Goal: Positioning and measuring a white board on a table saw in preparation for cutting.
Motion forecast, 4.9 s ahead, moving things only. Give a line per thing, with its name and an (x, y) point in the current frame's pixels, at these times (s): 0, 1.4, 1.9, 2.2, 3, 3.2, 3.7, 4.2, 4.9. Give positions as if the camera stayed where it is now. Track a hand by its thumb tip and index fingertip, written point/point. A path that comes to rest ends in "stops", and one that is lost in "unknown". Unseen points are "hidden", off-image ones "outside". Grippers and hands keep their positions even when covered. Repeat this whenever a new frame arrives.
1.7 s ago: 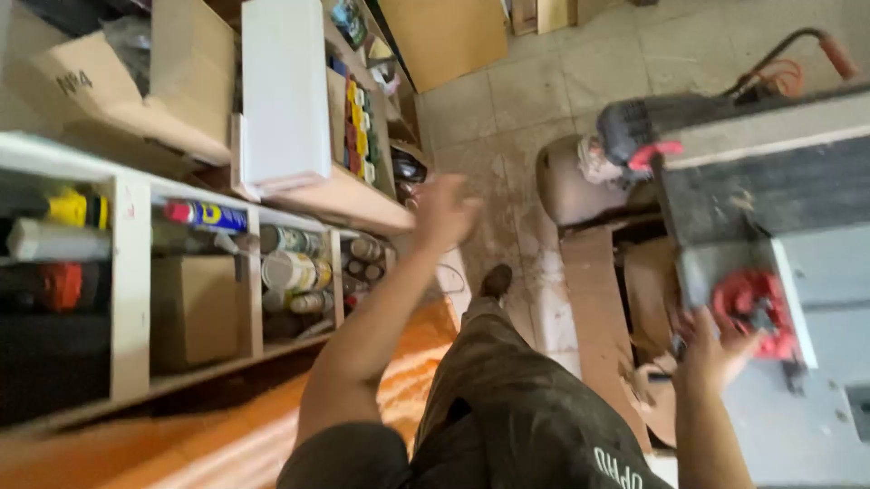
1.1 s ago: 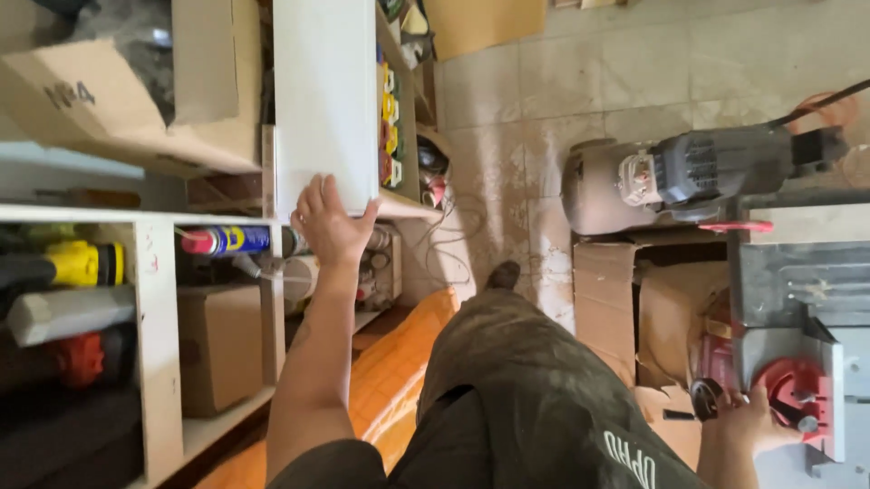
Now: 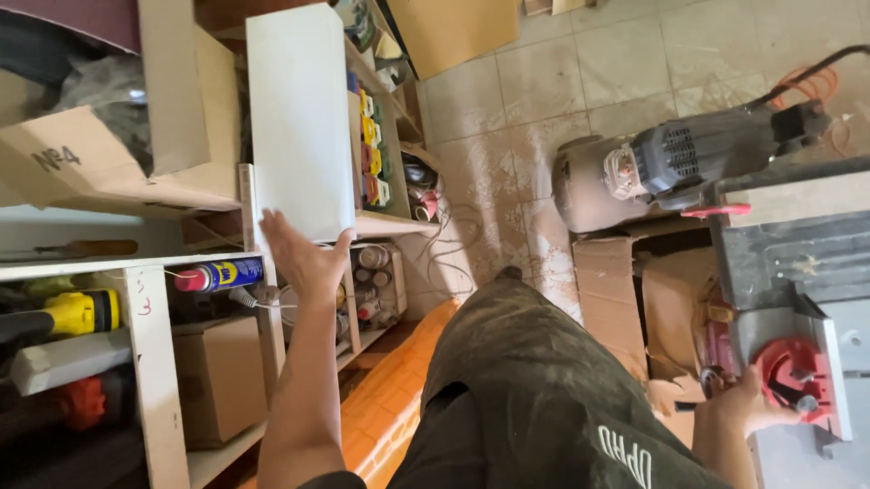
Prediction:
white rectangular board: (299, 120) (288, 118) (301, 151) (455, 195) (867, 312) (857, 317) outside outside (849, 275)
red miter gauge: (798, 378) (787, 365) (784, 371) outside outside stops
left hand: (348, 230)/(271, 212) (295, 230)/(294, 244) (261, 262)/(269, 244) unknown
right hand: (754, 369)/(780, 397) (740, 370)/(783, 398) (768, 394)/(755, 373) (746, 357)/(782, 381) (770, 413)/(776, 409) (762, 419)/(770, 415) (777, 444)/(776, 428) outside (857, 423)/(842, 378)

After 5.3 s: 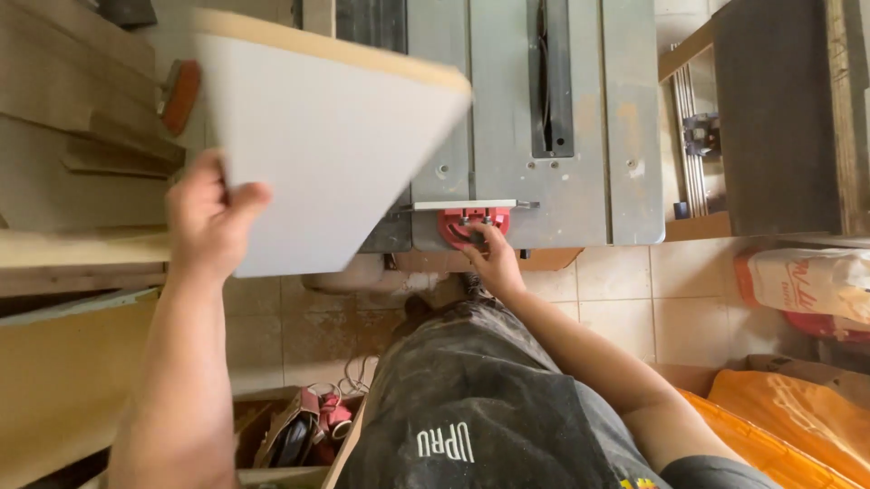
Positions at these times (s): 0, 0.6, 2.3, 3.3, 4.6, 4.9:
white rectangular board: (315, 156) (497, 135) (322, 291) (466, 159) (450, 175) (442, 172)
left hand: (272, 188)/(251, 161) (444, 136)/(440, 117) (370, 254)/(353, 262) (484, 152)/(438, 137) (459, 172)/(441, 140) (449, 199)/(430, 143)
right hand: (462, 248)/(469, 226) (473, 265)/(482, 241) (435, 229)/(429, 252) (472, 265)/(480, 241) (478, 265)/(477, 249) (509, 260)/(538, 238)

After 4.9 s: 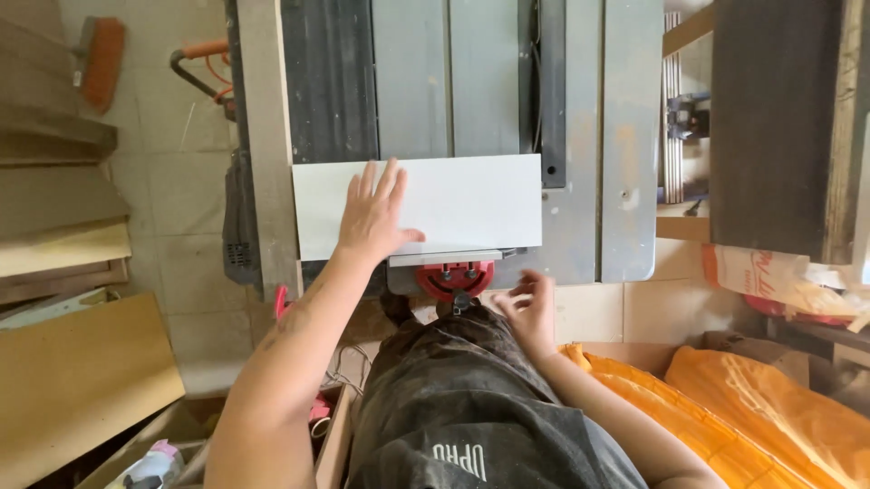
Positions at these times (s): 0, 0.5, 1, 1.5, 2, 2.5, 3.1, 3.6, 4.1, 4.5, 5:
white rectangular board: (419, 206) (422, 205) (422, 202) (419, 197) (420, 195) (417, 200) (411, 189) (416, 183) (413, 175) (412, 156) (409, 126)
red miter gauge: (454, 276) (454, 276) (454, 276) (454, 276) (456, 275) (461, 270) (453, 257) (456, 257) (455, 249) (454, 229) (452, 199)
left hand: (427, 237)/(404, 173) (438, 293)/(424, 224) (426, 272)/(430, 227) (420, 270)/(431, 223) (428, 262)/(445, 208) (433, 272)/(440, 213) (416, 257)/(433, 206) (422, 255)/(434, 200) (423, 243)/(435, 191) (422, 222)/(433, 173) (420, 191)/(432, 142)
right hand: (492, 296)/(522, 269) (502, 283)/(547, 230) (498, 286)/(543, 235) (467, 302)/(485, 290) (469, 277)/(467, 265) (466, 282)/(470, 272) (457, 275)/(460, 281) (444, 295)/(467, 278) (442, 271)/(456, 252) (441, 254)/(454, 236) (439, 228)/(451, 211)

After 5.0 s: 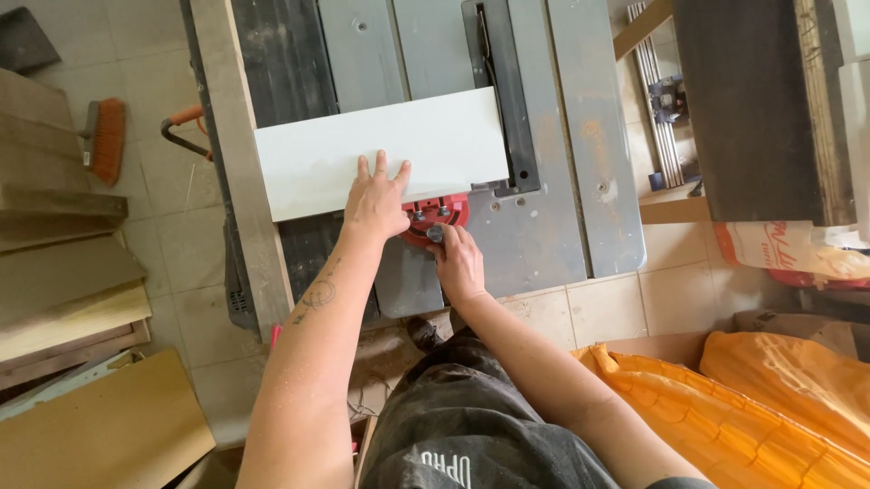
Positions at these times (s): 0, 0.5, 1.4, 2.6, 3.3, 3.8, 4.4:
white rectangular board: (382, 153) (376, 120) (363, 46) (358, 14) outside (247, 240) (360, 425)
red miter gauge: (432, 216) (425, 180) (411, 103) (403, 63) (407, 90) (434, 232) (433, 265)
left hand: (402, 213)/(407, 165) (394, 181)/(400, 134) (376, 108)/(389, 62) outside outside (210, 257)/(169, 267) (338, 404)/(312, 401)
right hand: (428, 246)/(438, 227) (423, 216)/(432, 197) (387, 196)/(420, 141) (365, 168)/(410, 110) (374, 198)/(403, 137) (415, 317)/(431, 260) (466, 405)/(471, 381)

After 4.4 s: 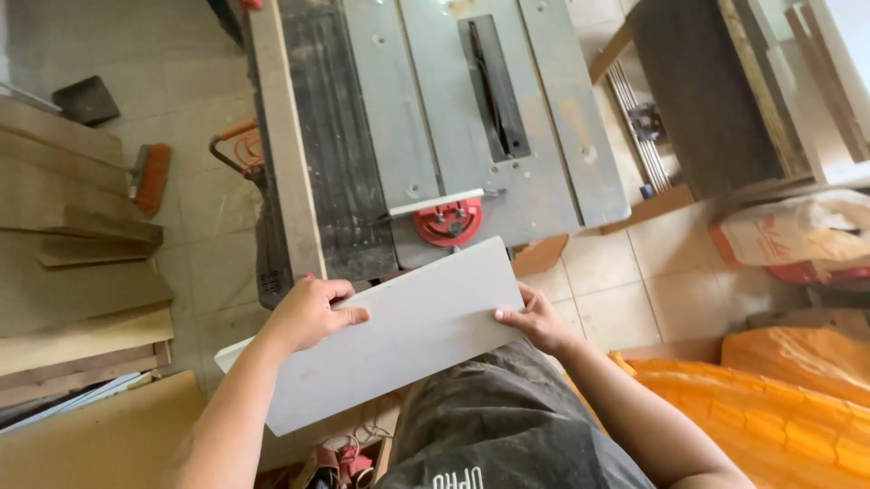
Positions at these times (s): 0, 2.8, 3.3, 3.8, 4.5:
white rectangular board: (387, 336) outside outside outside outside
right hand: (481, 315)/(484, 298) outside outside outside outside

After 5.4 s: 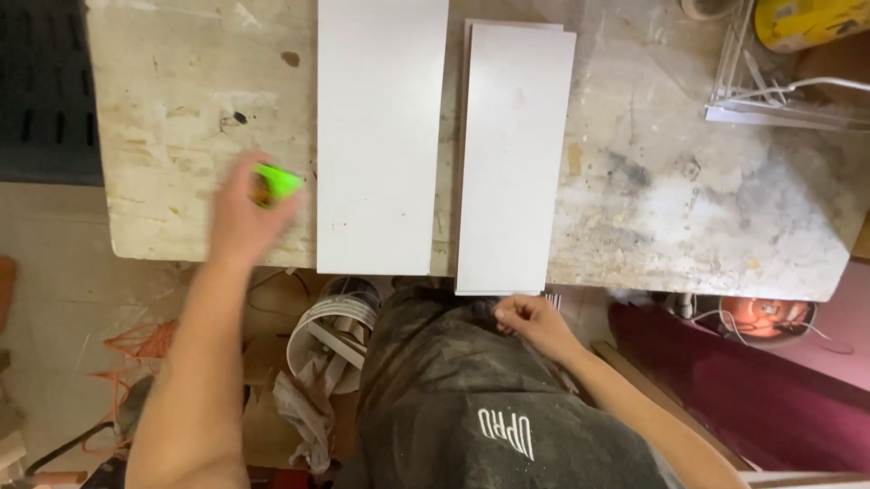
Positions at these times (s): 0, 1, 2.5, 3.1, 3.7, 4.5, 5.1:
green tape measure: (273, 183) (487, 356) (547, 329) (541, 334) (543, 334) (472, 363) (214, 232)
left hand: (305, 202)/(274, 163) (490, 314)/(483, 331) (537, 290)/(553, 307) (535, 293)/(549, 307) (534, 295)/(546, 304) (444, 337)/(459, 326) (385, 454)/(393, 436)
right hand: (495, 314)/(493, 313) (615, 214)/(621, 193) (543, 217)/(550, 179) (543, 214)/(560, 180) (546, 216)/(559, 179) (463, 360)/(436, 331) (231, 252)/(210, 220)

